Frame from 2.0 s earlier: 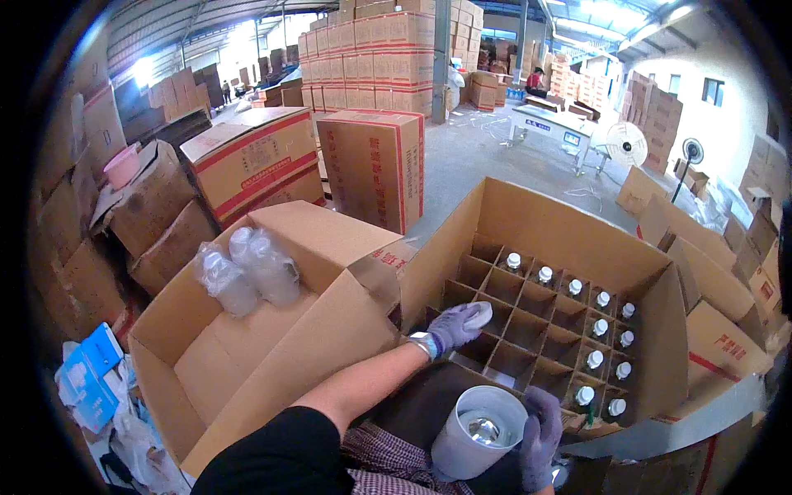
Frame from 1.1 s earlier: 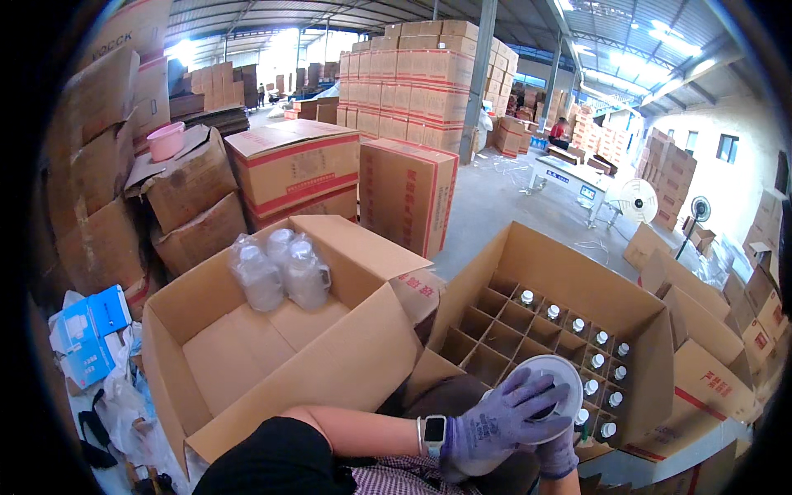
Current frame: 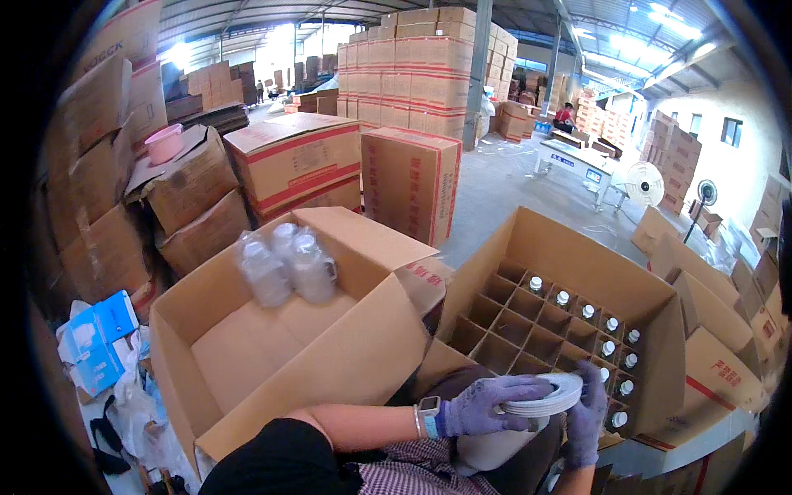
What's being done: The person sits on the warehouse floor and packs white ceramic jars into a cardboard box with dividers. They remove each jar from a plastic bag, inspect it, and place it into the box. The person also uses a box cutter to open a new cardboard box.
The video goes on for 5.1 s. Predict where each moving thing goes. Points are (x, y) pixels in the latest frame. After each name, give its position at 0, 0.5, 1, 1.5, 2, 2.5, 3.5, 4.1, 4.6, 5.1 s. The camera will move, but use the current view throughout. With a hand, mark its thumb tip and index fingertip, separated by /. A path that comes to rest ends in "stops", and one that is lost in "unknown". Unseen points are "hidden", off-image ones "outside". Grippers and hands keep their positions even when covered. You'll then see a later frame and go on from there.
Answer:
white thermos jug: (493, 445) (499, 428) (494, 452) (499, 434) (523, 455) (524, 455) (507, 433) (504, 426) stops
white ring-shaped thermos base: (542, 395) (530, 382) (522, 401) (527, 391) hidden hidden (539, 400) hidden hidden (516, 394)
clear plastic bag: (312, 264) (312, 264) (312, 264) (312, 264) (312, 264) (312, 264) (302, 261) (414, 202) (608, 310) (536, 351)
left hand: (523, 435)/(548, 394) (522, 378)/(529, 382) (544, 430)/(550, 411) (510, 390)/(515, 379) (511, 478)/(522, 435) (512, 490)/(527, 432) (300, 245)/(297, 247) (360, 133)/(397, 131) (586, 299)/(588, 269) (500, 341)/(506, 335)
right hand: (562, 391)/(572, 368) (544, 394)/(540, 388) (547, 397)/(530, 402) (534, 426)/(539, 402) (547, 422)/(546, 410) (542, 432)/(542, 415) (542, 375)/(531, 373) (531, 391)/(548, 344) (586, 347)/(592, 333) (559, 384)/(568, 376)

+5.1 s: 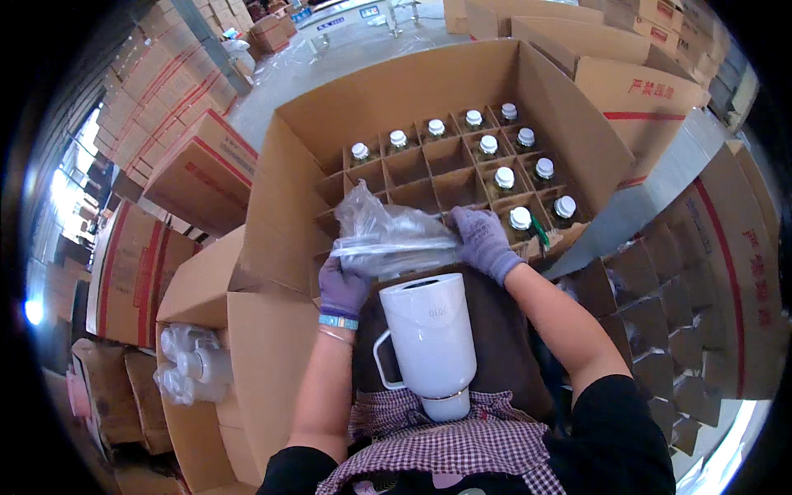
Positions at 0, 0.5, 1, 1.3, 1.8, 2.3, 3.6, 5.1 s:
white thermos jug: (431, 344) (419, 337) (591, 372) (596, 368) (571, 350) hidden hidden hidden
clear plastic bag: (394, 238) (412, 325) (592, 365) (591, 368) hidden hidden hidden hidden
white thermos jug: (208, 366) hidden hidden hidden (213, 377) (184, 346) (350, 324) (481, 303)
white thermos cap: (188, 364) hidden hidden hidden (183, 378) (160, 348) hidden (460, 190)
left hand: (356, 257)/(358, 244) (377, 367)/(376, 350) (562, 473)/(569, 453) (465, 433)/(483, 403) (189, 371)/(174, 378) (177, 346)/(144, 350) (259, 353)/(289, 330) (344, 276)/(362, 274)
right hand: (455, 236)/(456, 221) (474, 413)/(463, 400) (573, 421)/(638, 385) (599, 382)/(632, 373) (565, 310)/(575, 292) (467, 293)/(461, 251) (477, 206)/(478, 173) (542, 350)/(565, 294)

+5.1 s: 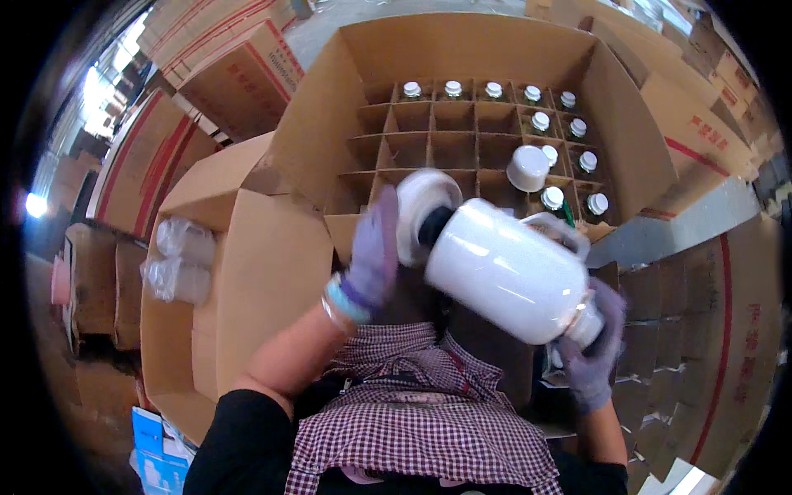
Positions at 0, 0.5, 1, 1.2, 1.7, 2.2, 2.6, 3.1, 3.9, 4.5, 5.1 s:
white thermos jug: (514, 272) (639, 294) (625, 290) (622, 288) (583, 267) (456, 306) (468, 279) (345, 292) (342, 314) (306, 264) (287, 291)
white ring-shaped thermos base: (424, 217) (392, 173) stops
silver glass liner with white stopper: (551, 200) (551, 200) (538, 203) (547, 191) (429, 276) (389, 339) (391, 289) (447, 247) (390, 266) (308, 243) (261, 314)
left hand: (389, 196)/(403, 203) (524, 175)/(512, 159) (538, 217)/(537, 201) (545, 199)/(546, 184) (429, 305)/(417, 143) (370, 367)/(369, 333) (405, 316)/(378, 251) (359, 297)/(361, 248) (351, 327)/(329, 264) (268, 293)/(298, 278) (311, 305)/(306, 288)
right hand: (561, 339)/(599, 291) (668, 353)/(680, 342) (667, 343)/(679, 327) (670, 343)/(685, 325) (678, 301)/(659, 264) (499, 262)/(496, 252) (559, 243)/(530, 236) (389, 344)/(465, 189) (344, 340)/(371, 261) (409, 149)/(414, 126) (486, 158)/(483, 154)

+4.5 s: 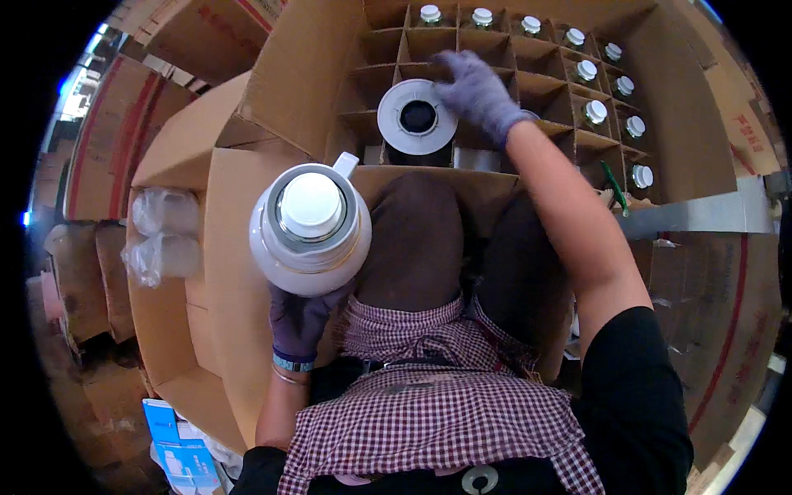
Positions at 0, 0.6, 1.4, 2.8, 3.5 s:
white thermos jug: (311, 233) (290, 264) (332, 214) (387, 231) (483, 282)
white thermos cap: (527, 120) (534, 111) (547, 94) (509, 276) hidden
silver glass liner with white stopper: (311, 207) (263, 295) (346, 177) hidden hidden
left hand: (270, 279)/(302, 249) (320, 277)/(311, 256) (291, 269)/(323, 240) (309, 336)/(297, 283) (535, 262)/(521, 222)
right hand: (434, 84)/(439, 56) (524, 100)/(518, 95) (546, 79)/(549, 69) (530, 260)/(492, 235) (455, 159)/(420, 116)

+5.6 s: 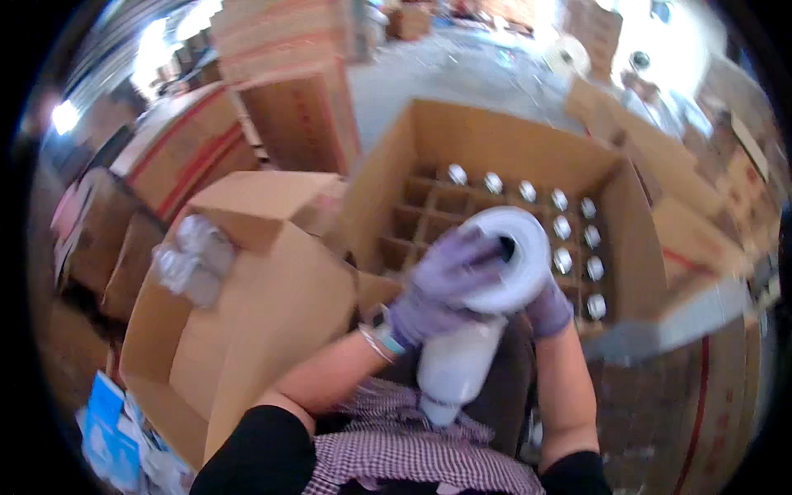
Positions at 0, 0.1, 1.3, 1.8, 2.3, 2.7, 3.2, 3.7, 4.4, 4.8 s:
white thermos jug: (460, 356) (463, 370) (456, 375) (464, 385) (453, 385) (459, 439) (458, 437) (444, 432) (449, 432) (467, 388)
white thermos cap: (439, 408) (443, 418) (452, 429) (458, 436) (445, 440) hidden hidden hidden hidden hidden
white ring-shaped thermos base: (501, 257) (504, 275) (476, 324) (486, 336) (483, 348) (483, 399) (480, 464) (455, 460) (466, 455) (493, 366)
left hand: (490, 310)/(498, 259) (485, 314)/(486, 263) (447, 307)/(464, 311) (453, 359)/(464, 334) (454, 326)/(460, 308) (462, 380)/(463, 351) (457, 409)/(472, 384) (432, 423)/(466, 379) (423, 420)/(463, 381) (472, 446)/(477, 386)
right hand: (539, 258)/(511, 252) (520, 270)/(502, 271) (494, 323)/(480, 312) (500, 341)/(490, 330) (483, 389)/(472, 364) (477, 474)/(452, 420) (507, 441)/(512, 410) (506, 436)/(494, 419) (509, 436)/(497, 415) (514, 365)/(519, 352)

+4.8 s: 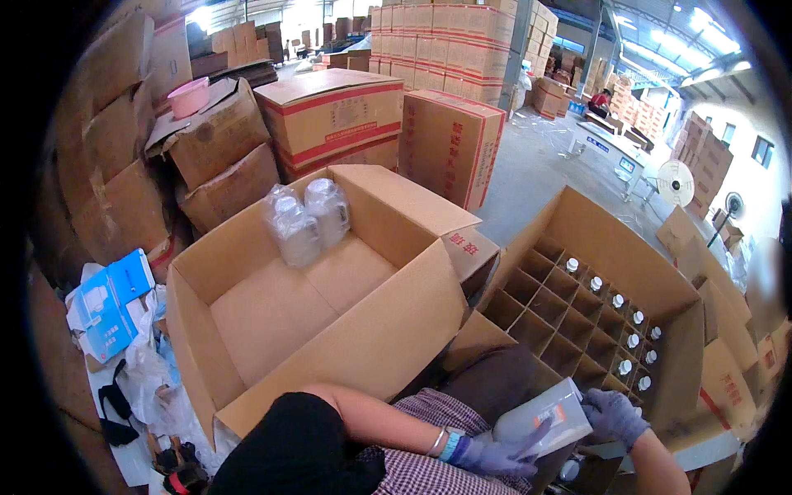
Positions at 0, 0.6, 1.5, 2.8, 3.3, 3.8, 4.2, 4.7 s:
white thermos jug: (542, 422) (534, 410) (556, 428) (582, 421) outside outside hidden hidden
white thermos cap: hidden hidden (532, 460) (556, 457) hidden hidden hidden hidden
clear plastic bag: (292, 225) (282, 227) (623, 256) (552, 370) outside outside hidden hidden
left hand: (527, 472)/(548, 423) (285, 202)/(284, 189) (635, 238)/(626, 197) (545, 389)/(551, 383) outside (503, 369)/(517, 356) (297, 210)/(273, 196) (303, 226)/(280, 213)
right hand: (580, 416)/(584, 407) (582, 407)/(583, 393) (604, 298)/(613, 288) (504, 470)/(555, 446) outside outside outside (593, 461)/(605, 451)

